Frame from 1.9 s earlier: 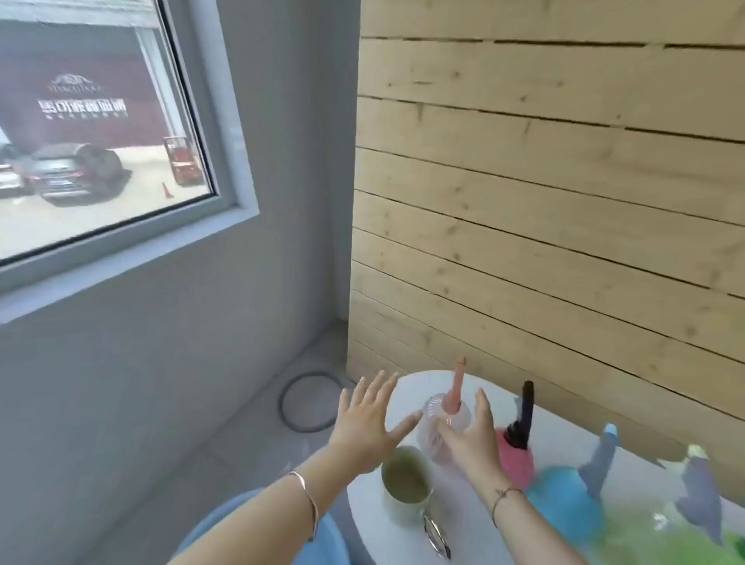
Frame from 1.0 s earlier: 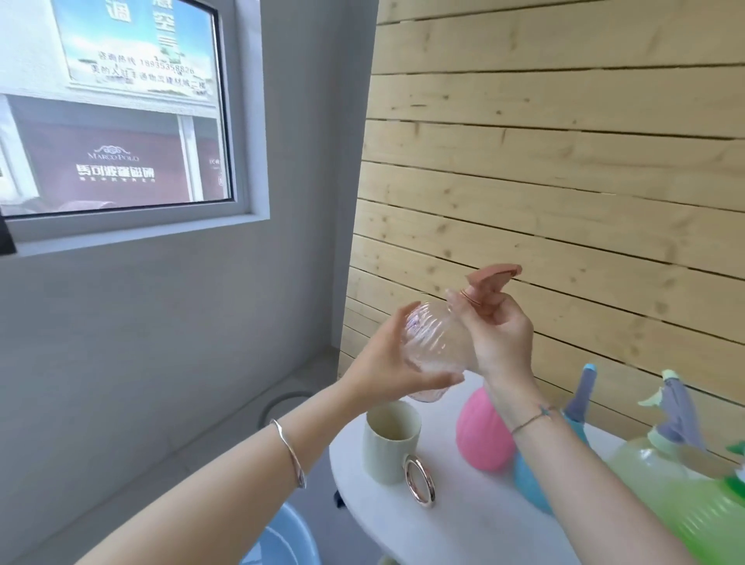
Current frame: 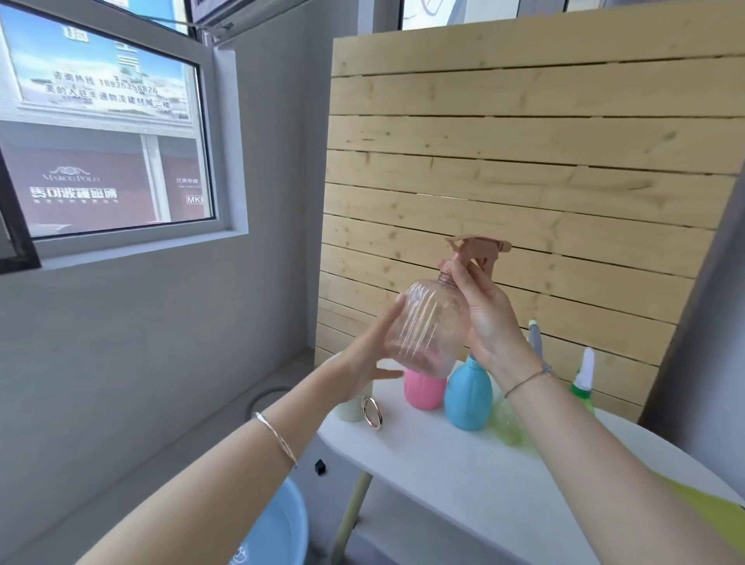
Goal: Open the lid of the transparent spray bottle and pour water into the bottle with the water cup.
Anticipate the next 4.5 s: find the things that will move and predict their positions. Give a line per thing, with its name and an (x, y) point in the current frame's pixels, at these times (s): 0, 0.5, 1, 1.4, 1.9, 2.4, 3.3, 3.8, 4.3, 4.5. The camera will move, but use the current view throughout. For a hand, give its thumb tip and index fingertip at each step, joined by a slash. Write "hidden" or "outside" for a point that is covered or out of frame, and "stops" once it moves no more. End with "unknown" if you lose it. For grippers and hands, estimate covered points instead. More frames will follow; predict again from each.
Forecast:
transparent ribbed pink spray bottle: (428, 327) (430, 342) (406, 378) (394, 389) (367, 415) (314, 438) (146, 487) (154, 520) (152, 544) (155, 547)
salmon trigger spray nozzle with tube: (476, 253) (473, 263) (526, 199) (458, 305) (434, 442) (449, 436) (449, 436) hidden hidden hidden
pale green mug with metal ring handle: (353, 407) (353, 407) (353, 407) (353, 407) (353, 407) (353, 407) (233, 483) (237, 529) (235, 531) (232, 541)
left hand: (415, 298)/(424, 314) (423, 312)/(427, 319) (421, 362)/(408, 347) (412, 381)/(387, 357) (384, 412)/(363, 384) (333, 433)/(309, 405) (167, 484)/(138, 463) (173, 523)/(146, 503) (174, 544)/(139, 527) (176, 550)/(143, 528)
right hand: (450, 262)/(442, 262) (449, 271)/(438, 273) (504, 200)/(496, 214) (449, 321)/(447, 312) (435, 452)/(436, 449) (385, 402)/(385, 411) (263, 440)/(260, 459) (235, 510)/(250, 512) (235, 534)/(246, 539) (233, 535)/(247, 543)

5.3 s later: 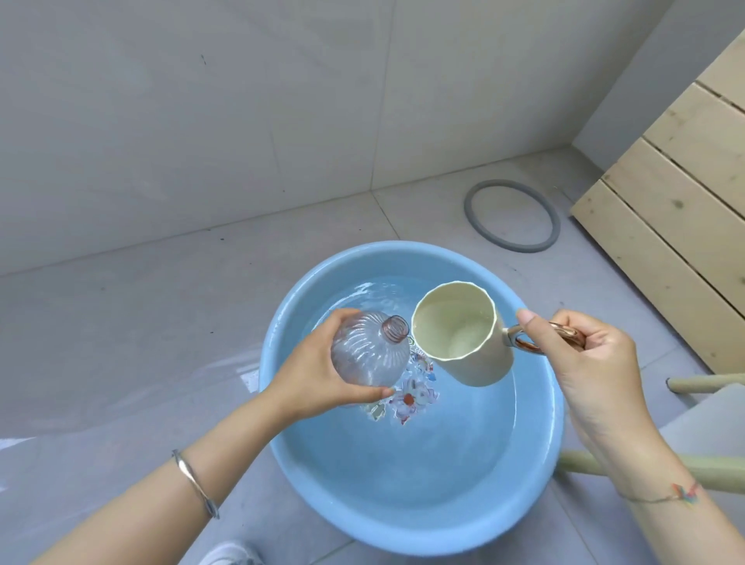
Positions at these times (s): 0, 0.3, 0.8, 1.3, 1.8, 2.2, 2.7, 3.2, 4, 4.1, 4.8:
pale green mug with metal ring handle: (463, 333) (459, 335) (453, 330) (448, 322) (453, 317) (447, 317) (439, 309) (431, 302) (458, 354) (459, 361) (446, 364)
right hand: (523, 312)/(555, 351) (509, 310)/(531, 348) (500, 307)/(538, 348) (500, 304)/(537, 343) (496, 307)/(539, 342) (487, 305)/(528, 341) (474, 303)/(516, 341) (461, 304)/(492, 340) (477, 336)/(507, 359) (474, 352)/(497, 367) (480, 339)/(501, 370)

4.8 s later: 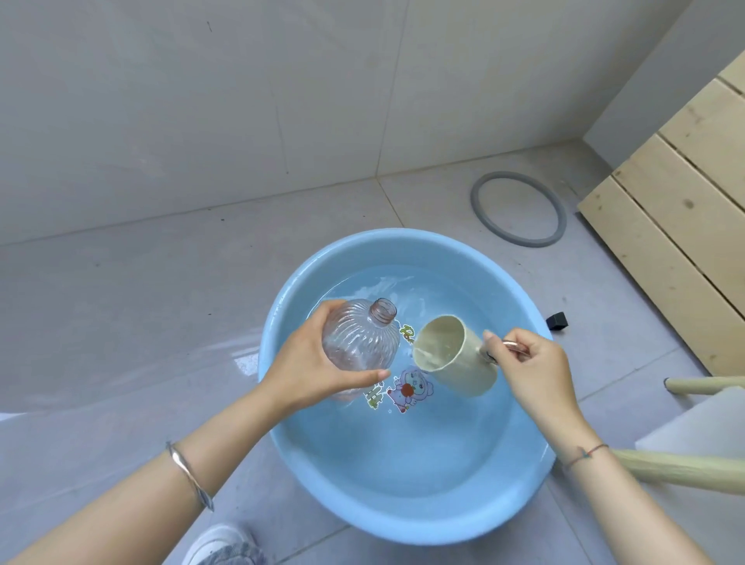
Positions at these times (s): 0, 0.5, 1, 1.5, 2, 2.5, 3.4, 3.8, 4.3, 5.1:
transparent ribbed pink spray bottle: (361, 341) (375, 343) (378, 346) (377, 347) (377, 348) (379, 349) (369, 347) (368, 347) (370, 346) (376, 348)
pale green mug with metal ring handle: (455, 355) (464, 309) (469, 309) (475, 301) (473, 297) (464, 292) (471, 357) (466, 369) (468, 355) (467, 307)
left hand: (389, 377)/(359, 310) (401, 387)/(370, 310) (400, 390)/(375, 312) (401, 390)/(373, 313) (402, 389)/(374, 314) (404, 390)/(377, 317) (397, 389)/(368, 315) (396, 388)/(366, 313) (396, 388)/(366, 312) (403, 390)/(373, 313)
right hand: (485, 331)/(505, 364) (520, 292)/(547, 331) (505, 300)/(545, 332) (505, 293)/(544, 326) (493, 291)/(532, 322) (475, 292)/(507, 324) (479, 352)/(505, 363) (465, 374)/(487, 377) (494, 339)/(525, 366) (505, 296)/(537, 331)

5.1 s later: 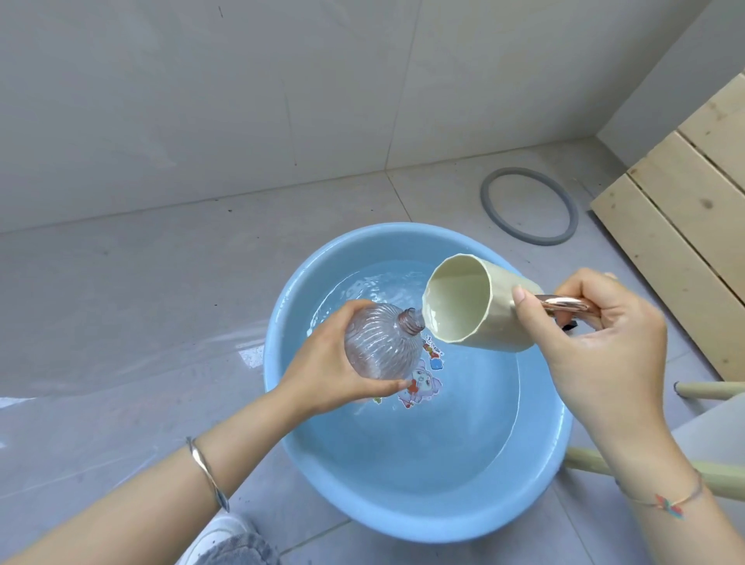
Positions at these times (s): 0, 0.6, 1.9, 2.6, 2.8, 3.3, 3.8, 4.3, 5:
pale green mug with metal ring handle: (480, 303) (491, 292) (476, 282) (481, 353) (478, 359) (473, 355) (477, 307) (477, 302) (483, 295)
right hand: (519, 292)/(552, 329) (522, 282)/(562, 320) (487, 287)/(513, 323) (490, 348)/(514, 358) (482, 361)/(502, 364) (496, 335)/(522, 363) (525, 288)/(552, 325) (513, 293)/(545, 329) (509, 284)/(544, 320)

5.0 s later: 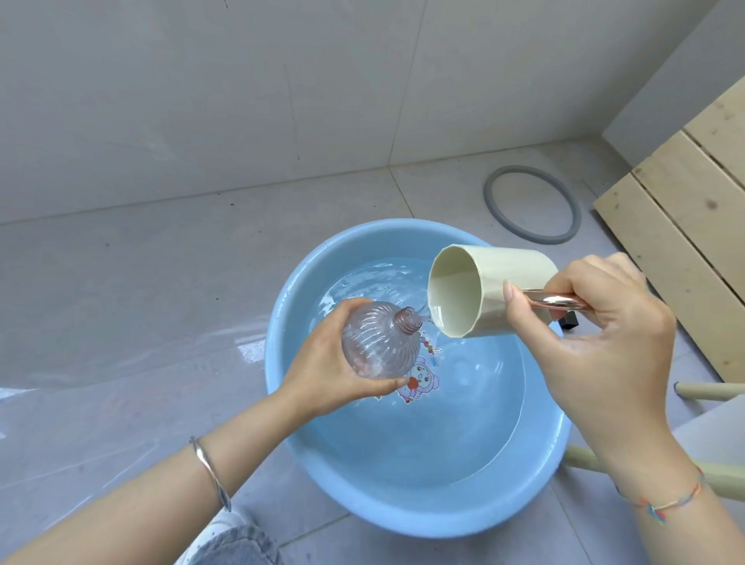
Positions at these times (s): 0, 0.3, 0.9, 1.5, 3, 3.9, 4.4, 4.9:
transparent ribbed pink spray bottle: (381, 340) (381, 340) (379, 341) (380, 342) (368, 346) (369, 344) (369, 344) (380, 311)
pale green mug with metal ring handle: (487, 291) (486, 287) (471, 281) (468, 288) (456, 308) (445, 294) (441, 290) (530, 269)
left hand: (404, 383)/(379, 307) (407, 385)/(379, 309) (407, 385)/(377, 305) (409, 385)/(379, 307) (396, 386)/(365, 312) (395, 384)/(364, 312) (395, 384)/(363, 310) (415, 359)/(371, 277)
right hand: (514, 280)/(548, 317) (511, 279)/(544, 316) (486, 281)/(518, 318) (492, 285)/(522, 320) (499, 295)/(531, 328) (469, 290)/(502, 320) (456, 288)/(491, 320) (625, 290)/(639, 346)

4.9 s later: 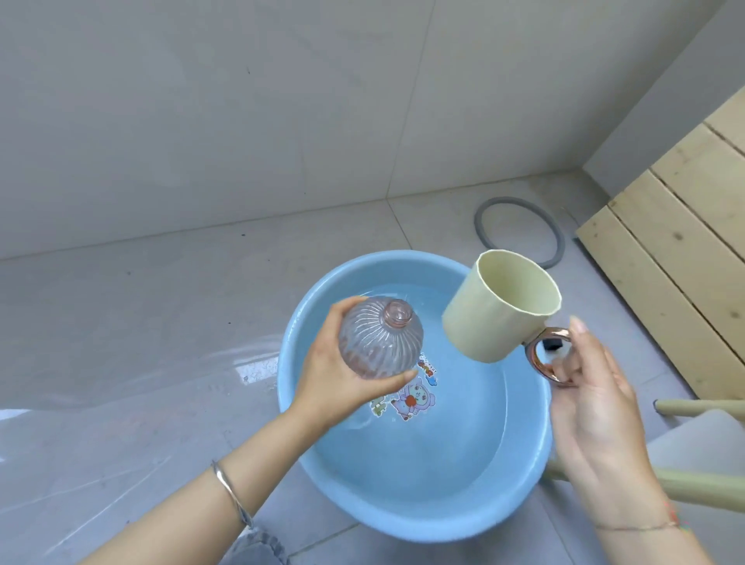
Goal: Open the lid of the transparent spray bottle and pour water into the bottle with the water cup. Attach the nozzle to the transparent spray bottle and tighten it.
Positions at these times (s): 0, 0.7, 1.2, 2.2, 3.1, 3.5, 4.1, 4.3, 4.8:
transparent ribbed pink spray bottle: (381, 337) outside hidden hidden hidden hidden hidden hidden hidden
right hand: (581, 321)/(592, 367) outside outside unknown

